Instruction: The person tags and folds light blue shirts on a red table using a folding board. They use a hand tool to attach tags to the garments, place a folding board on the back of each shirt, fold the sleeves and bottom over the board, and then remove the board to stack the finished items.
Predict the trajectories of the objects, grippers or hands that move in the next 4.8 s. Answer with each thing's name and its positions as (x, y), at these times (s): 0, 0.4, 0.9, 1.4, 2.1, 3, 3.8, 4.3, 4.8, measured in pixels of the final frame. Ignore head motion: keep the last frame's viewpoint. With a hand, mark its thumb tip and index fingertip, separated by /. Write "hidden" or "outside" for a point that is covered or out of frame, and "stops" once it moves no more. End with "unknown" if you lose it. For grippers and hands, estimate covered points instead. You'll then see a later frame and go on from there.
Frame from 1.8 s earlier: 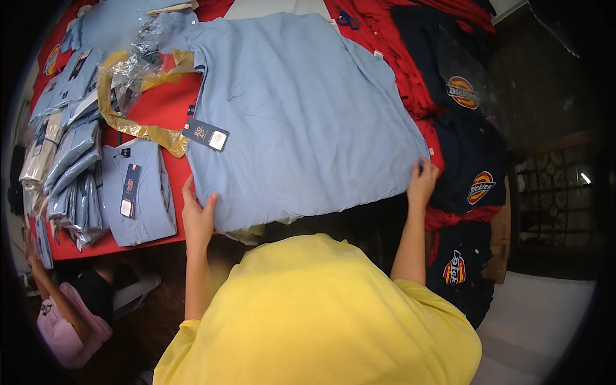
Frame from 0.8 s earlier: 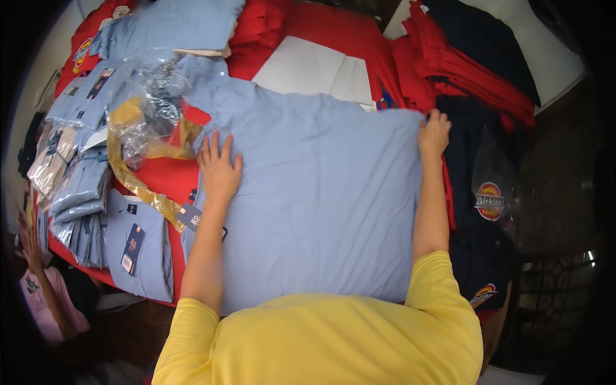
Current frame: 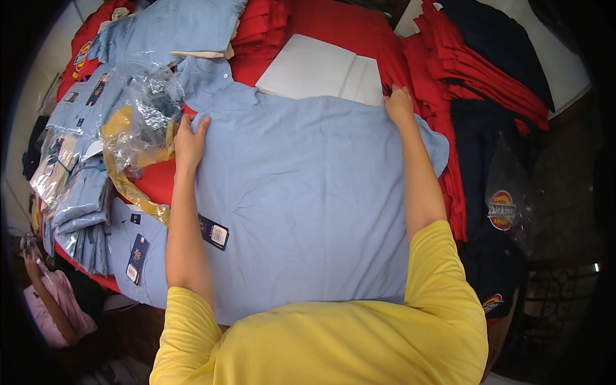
light blue shirt with hang tag: (308, 200) (303, 202) (302, 203) (299, 207) (309, 246) (310, 269) (312, 263) (302, 249) (311, 229)
cardboard folding board: (308, 69) (300, 69) (302, 70) (363, 38) (297, 208) (281, 224) (241, 221) (227, 223) (224, 227)
left hand: (205, 120)/(194, 118) (222, 109)/(208, 103) (233, 111)/(221, 89) (224, 188)/(216, 171) (188, 157)/(181, 149) (179, 249)/(169, 242) (134, 229)/(127, 222) (191, 256)/(175, 250) (183, 257)/(173, 253)
right hand: (387, 96)/(391, 83) (318, 94)/(319, 90) (296, 103)/(304, 87) (390, 89)/(399, 74) (355, 215)/(352, 201) (276, 185)/(278, 154) (233, 170)/(230, 154) (218, 170)/(214, 156) (212, 240)/(205, 204)

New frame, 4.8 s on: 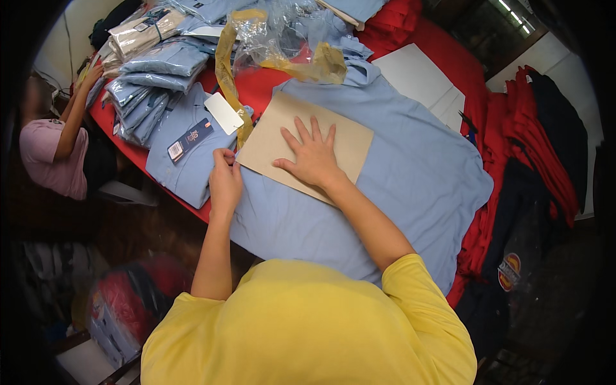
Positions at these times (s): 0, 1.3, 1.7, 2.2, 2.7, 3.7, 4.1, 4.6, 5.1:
light blue shirt with hang tag: (366, 197) (362, 197) (374, 189) (366, 203) (374, 216) (365, 214) (354, 216) (355, 218) (350, 211)
cardboard folding board: (306, 149) (303, 166) (265, 126) (268, 120) (270, 120) (271, 118) (299, 180) stops
left hand: (235, 164)/(228, 155) (289, 161)/(282, 133) (280, 152)/(291, 119) (270, 152)/(296, 135) (277, 163)/(294, 136) (267, 155)/(294, 138) (278, 158)/(290, 154) (296, 163)/(296, 140) (291, 165)/(288, 158)
right hand: (275, 161)/(285, 129) (327, 149)/(315, 143) (302, 155)/(296, 141) (467, 185)/(468, 175) (475, 229)/(476, 220) (423, 255)/(437, 245) (288, 278)/(279, 262) (390, 263)/(379, 251) (267, 268)/(278, 263)

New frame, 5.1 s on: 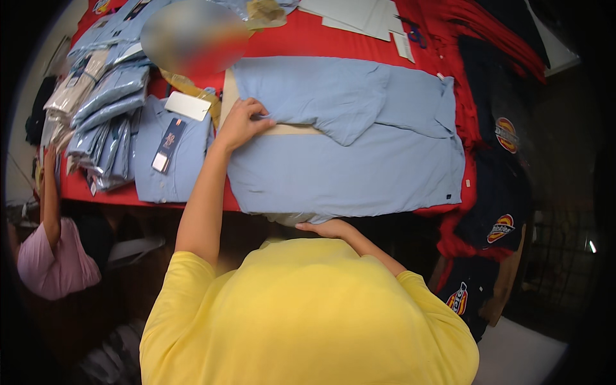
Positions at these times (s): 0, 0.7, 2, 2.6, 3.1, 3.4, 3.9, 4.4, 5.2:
light blue shirt with hang tag: (342, 135) (346, 104) (355, 103) (343, 97) (339, 101) (330, 105) (333, 96) (344, 96) (358, 98)
left hand: (270, 119)/(264, 116) (258, 108)/(243, 97) (236, 88)/(229, 89) (243, 85)/(235, 86) (246, 85)/(239, 85) (246, 91)/(239, 86) (252, 101)/(241, 92) (235, 111)/(251, 94) (367, 104)/(371, 84)
right hand: (295, 225)/(301, 219) (395, 161)/(395, 145) (405, 106)/(412, 92) (360, 114)/(364, 108) (294, 165)/(291, 159) (299, 67)/(288, 61) (332, 12)/(328, 2) (398, 128)/(387, 106) (445, 126)/(450, 138)

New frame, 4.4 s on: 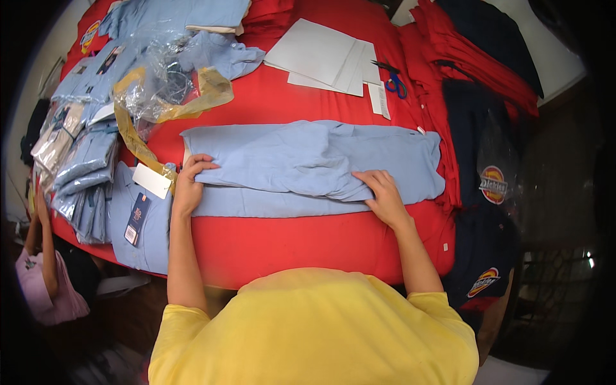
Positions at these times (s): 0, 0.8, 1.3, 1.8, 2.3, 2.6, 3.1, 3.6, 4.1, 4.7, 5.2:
light blue shirt with hang tag: (308, 168) (326, 167) (290, 167) (295, 162) (294, 153) (293, 160) (293, 170) (290, 168) (267, 169) (236, 167) (248, 167)
left hand: (200, 183)/(214, 167) (330, 181)/(335, 158) (337, 189)/(338, 168) (325, 185)/(317, 175) (314, 172)/(306, 175) (323, 179)/(308, 187) (326, 202)/(316, 183) (325, 205)/(331, 184) (296, 154)/(290, 145) (196, 159)/(182, 158) (200, 166)/(188, 164)
right hand: (369, 199)/(357, 176) (424, 187)/(431, 196) (371, 202)/(366, 189) (388, 173)/(386, 166) (376, 121)/(378, 121) (383, 134)/(386, 131) (379, 191)/(386, 176) (384, 172)/(394, 172) (313, 182)/(310, 173) (278, 178)/(285, 151) (301, 149)/(299, 148)

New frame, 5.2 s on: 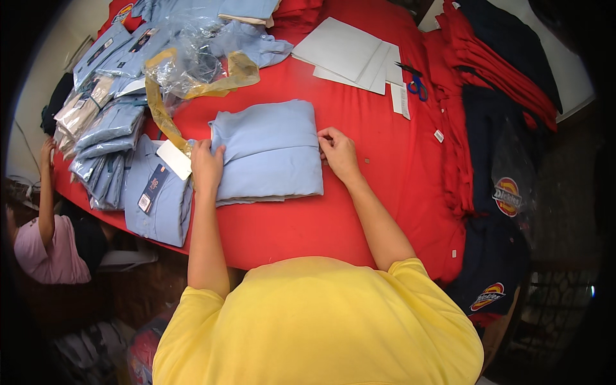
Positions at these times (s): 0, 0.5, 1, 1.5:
light blue shirt with hang tag: (268, 151) (267, 152) (269, 156) (317, 151)
left hand: (221, 146)/(209, 143) (219, 145)/(212, 147) (214, 145)/(212, 147) (283, 188)/(281, 173)
right hand: (320, 138)/(318, 138) (322, 139)/(324, 138) (325, 161)/(329, 152) (306, 130)/(315, 105)

